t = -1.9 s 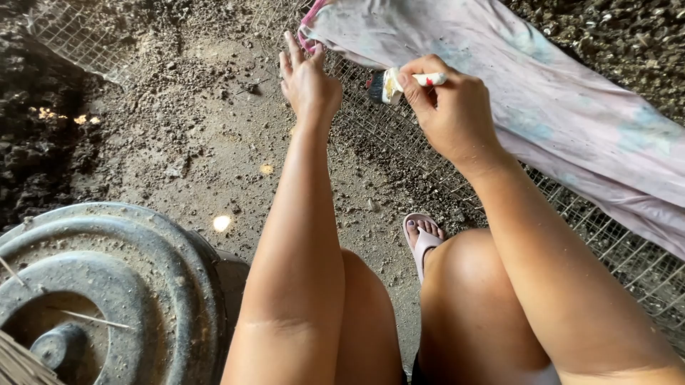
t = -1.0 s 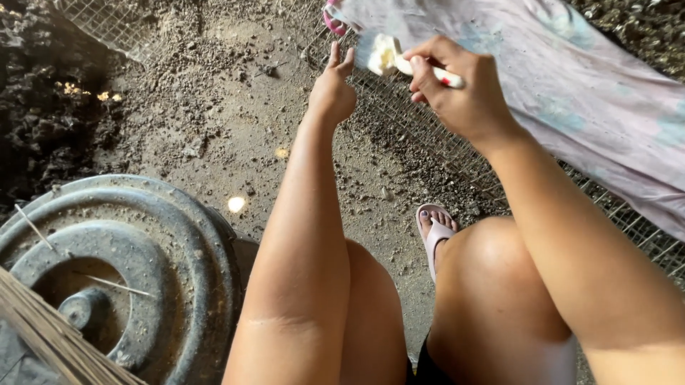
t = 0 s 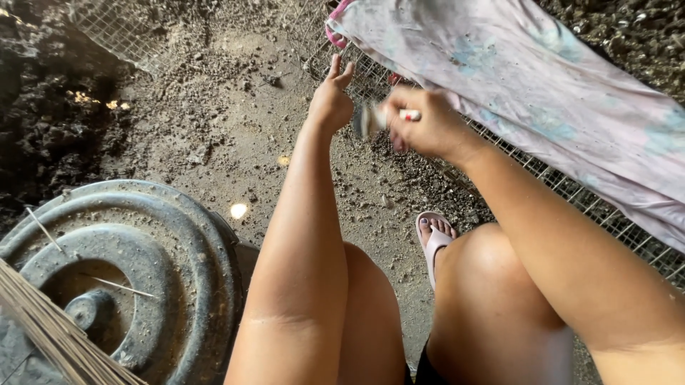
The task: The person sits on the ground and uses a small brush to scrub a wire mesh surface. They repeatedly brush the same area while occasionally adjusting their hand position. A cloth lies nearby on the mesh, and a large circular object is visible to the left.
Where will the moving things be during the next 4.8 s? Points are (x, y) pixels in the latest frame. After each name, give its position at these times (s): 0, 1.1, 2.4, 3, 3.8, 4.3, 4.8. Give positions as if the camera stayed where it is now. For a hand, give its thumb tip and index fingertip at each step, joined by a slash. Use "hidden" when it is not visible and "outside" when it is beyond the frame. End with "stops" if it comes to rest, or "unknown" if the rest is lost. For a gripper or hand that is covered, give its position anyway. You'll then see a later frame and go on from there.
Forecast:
small white paintbrush with black bristles: (379, 117) (377, 165) (385, 141) (392, 140) (415, 157) (402, 143) hidden
left hand: (331, 111)/(351, 64) (328, 115)/(350, 66) (333, 115)/(352, 68) (336, 114)/(353, 69) (336, 116)/(352, 69) (331, 116)/(350, 69) (395, 113)/(397, 123)
right hand: (387, 115)/(384, 126) (379, 207)/(382, 200) (385, 183)/(394, 189) (370, 189)/(384, 189) (395, 197)/(397, 202) (377, 169)/(381, 180) (387, 230)/(394, 235)

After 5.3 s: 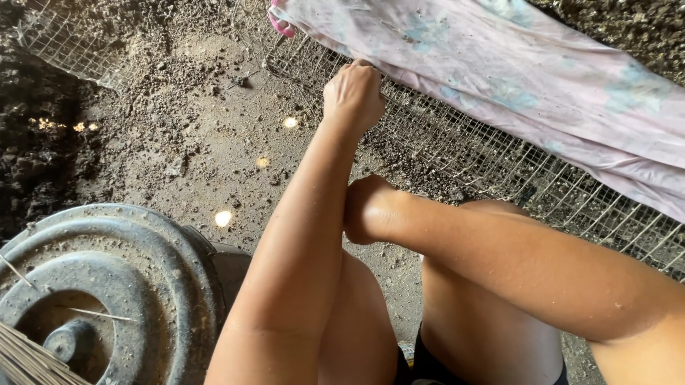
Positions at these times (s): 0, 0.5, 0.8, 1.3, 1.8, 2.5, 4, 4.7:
small white paintbrush with black bristles: hidden hidden (376, 145) (348, 147) (385, 160) (379, 152) (370, 148) (394, 171)
left hand: (366, 97)/(368, 92) (376, 95)/(374, 78) (343, 102)/(353, 83) (356, 94)/(349, 97) (348, 96)/(351, 99) stops
right hand: (359, 219)/(358, 226) (350, 214)/(351, 219) (355, 192)/(362, 208) (337, 195)/(342, 204) (347, 199)/(354, 209) (354, 193)/(357, 200) (350, 178)/(348, 194) (352, 203)/(357, 202)

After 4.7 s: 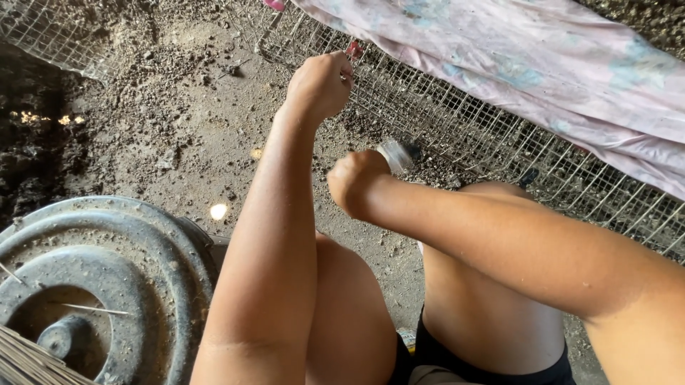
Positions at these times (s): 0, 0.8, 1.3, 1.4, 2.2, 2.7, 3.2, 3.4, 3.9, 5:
small white paintbrush with black bristles: (392, 157) (339, 112) (360, 112) (359, 112) (346, 118) (360, 127) (319, 132) (354, 117) (369, 141) (374, 131)
left hand: (340, 85)/(349, 80) (344, 79)/(354, 67) (331, 82)/(328, 51) (330, 82)/(329, 53) (301, 84)/(327, 58) (297, 86)/(326, 61) (318, 55)/(324, 64) (314, 61)/(325, 63) (314, 65)/(326, 60) (314, 70)/(331, 59)
right hand: (350, 190)/(355, 190) (343, 139)/(337, 142) (350, 154)/(354, 142) (347, 162)/(352, 151) (339, 166)/(348, 174) (352, 192)/(363, 184) (327, 157)/(336, 164) (324, 168)/(333, 169) (338, 181)/(337, 194) (349, 188)/(357, 196)

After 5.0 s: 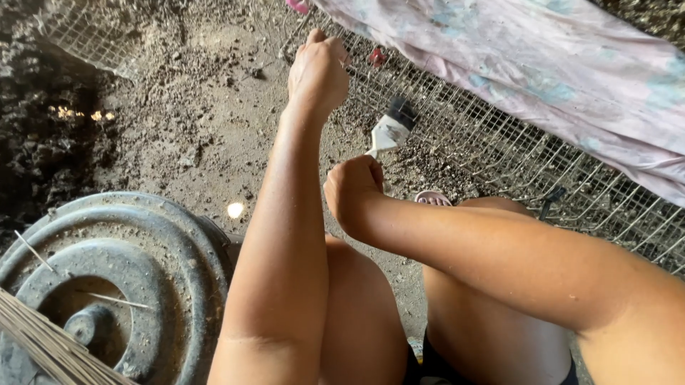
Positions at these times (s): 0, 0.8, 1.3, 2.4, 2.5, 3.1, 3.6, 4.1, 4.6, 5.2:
small white paintbrush with black bristles: (386, 135) (379, 126) (322, 114) (318, 138) (290, 118) (301, 103) (290, 105) (333, 124) (365, 148) (378, 158)
left hand: (330, 72)/(348, 62) (310, 55)/(320, 24) (322, 121)/(348, 144) (319, 163)/(321, 156) (299, 157)/(281, 125) (288, 144)/(290, 117) (294, 141)/(291, 119) (330, 157)/(335, 145) (345, 176)/(355, 154) (347, 183)/(366, 160)
right hand: (359, 190)/(367, 199) (370, 163)/(385, 165) (331, 162)/(324, 159) (436, 11)/outside (432, 18)/outside (427, 18)/(406, 4) (426, 23)/(405, 11) (423, 27)/(400, 18) (420, 24)/(400, 12) (421, 28)/(399, 19)

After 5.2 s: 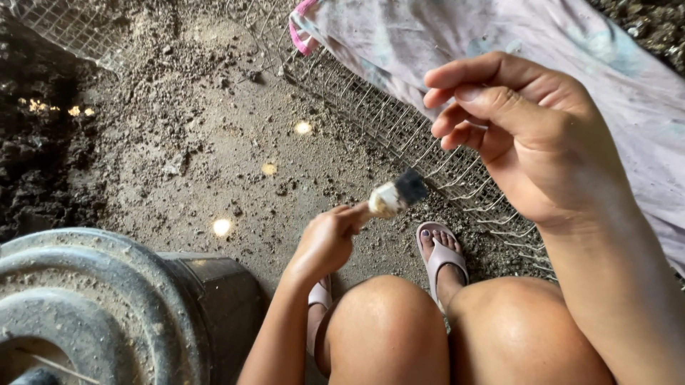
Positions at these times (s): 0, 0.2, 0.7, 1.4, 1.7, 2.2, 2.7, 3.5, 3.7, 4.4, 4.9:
small white paintbrush with black bristles: (384, 201) (294, 139) (281, 113) (238, 104) (347, 148) (344, 157) (276, 113) (304, 133) (397, 198) (367, 175) (348, 162)
left hand: (348, 227)/(371, 202) (293, 183)/(300, 163) (271, 155)/(286, 149) (255, 142)/(261, 129) (323, 178)/(337, 161) (325, 176)/(336, 174) (288, 157)/(275, 127) (298, 166)/(308, 172) (373, 229)/(377, 237) (339, 199)/(351, 187) (335, 195)/(341, 183)
right hand: (463, 100)/(435, 82) (451, 101)/(423, 85) (447, 103)/(421, 87) (457, 102)/(429, 89) (446, 101)/(419, 89) (448, 106)/(419, 91) (442, 105)/(414, 91) (439, 100)/(412, 86) (452, 97)/(427, 82) (454, 88)/(427, 74) (459, 90)/(435, 76)

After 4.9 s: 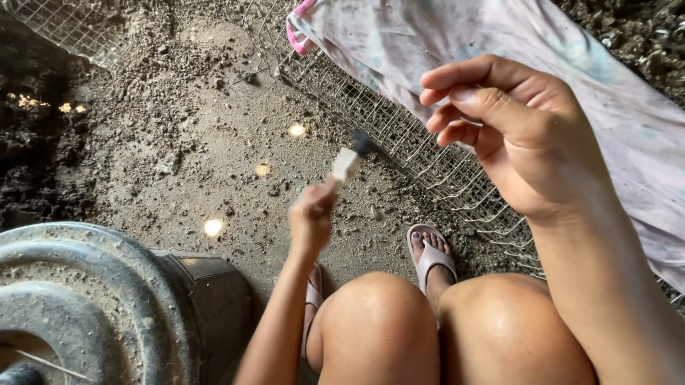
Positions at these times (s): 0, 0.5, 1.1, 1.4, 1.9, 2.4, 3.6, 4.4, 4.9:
small white paintbrush with black bristles: (344, 166) (300, 148) (364, 176) (391, 195) (420, 231) (395, 196) (335, 143) (301, 113) (321, 156)
left hand: (330, 198)/(336, 186) (300, 180)/(295, 168) (339, 200)/(346, 186) (363, 213)/(372, 206) (391, 242)/(398, 235) (366, 213)/(378, 200) (313, 174)/(321, 176) (283, 177)/(286, 131) (299, 200)/(306, 164)
right hand: (453, 98)/(430, 84) (463, 96)/(436, 81) (457, 95)/(429, 81) (445, 95)/(417, 81) (451, 90)/(424, 75) (445, 88)/(420, 74) (446, 90)/(419, 74) (429, 92)/(403, 79) (428, 93)/(404, 79)

